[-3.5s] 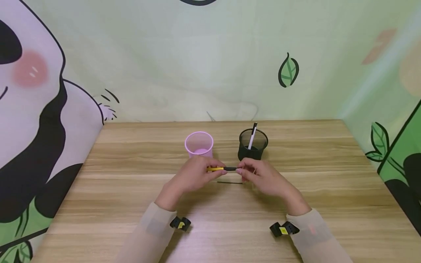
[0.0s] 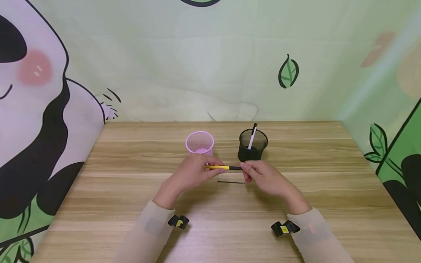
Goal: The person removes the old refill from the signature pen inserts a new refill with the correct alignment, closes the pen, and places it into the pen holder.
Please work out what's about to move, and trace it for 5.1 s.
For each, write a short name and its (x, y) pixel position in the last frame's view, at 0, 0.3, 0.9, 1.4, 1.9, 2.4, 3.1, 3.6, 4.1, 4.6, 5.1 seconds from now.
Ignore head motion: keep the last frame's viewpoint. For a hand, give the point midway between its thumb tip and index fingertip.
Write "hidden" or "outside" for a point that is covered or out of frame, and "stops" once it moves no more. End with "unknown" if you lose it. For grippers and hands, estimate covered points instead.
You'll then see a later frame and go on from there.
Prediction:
yellow and black pen: (224, 167) (226, 167) (230, 165) (234, 164) (234, 162) (237, 156) (241, 146) (244, 141) (244, 137) (251, 131) (253, 132)
left hand: (222, 168) (220, 168) (217, 167) (215, 164) (215, 162) (219, 153) (223, 144) (229, 138) (236, 131) (245, 129) (248, 129)
right hand: (238, 169) (240, 167) (245, 164) (248, 164) (248, 162) (244, 156) (243, 146) (242, 142) (241, 138) (246, 133) (248, 134)

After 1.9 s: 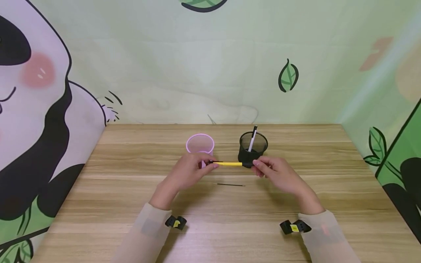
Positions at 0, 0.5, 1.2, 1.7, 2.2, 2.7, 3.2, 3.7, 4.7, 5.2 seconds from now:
yellow and black pen: (235, 164) (238, 158) (241, 148) (244, 143) (245, 139) (251, 133) (253, 135) (255, 138) (257, 140) (257, 141)
left hand: (215, 164) (219, 156) (224, 146) (229, 140) (236, 133) (245, 131) (248, 131) (251, 133) (251, 138) (252, 139)
right hand: (249, 165) (244, 158) (243, 149) (242, 144) (242, 141) (247, 135) (248, 137) (252, 128) (252, 133) (253, 134)

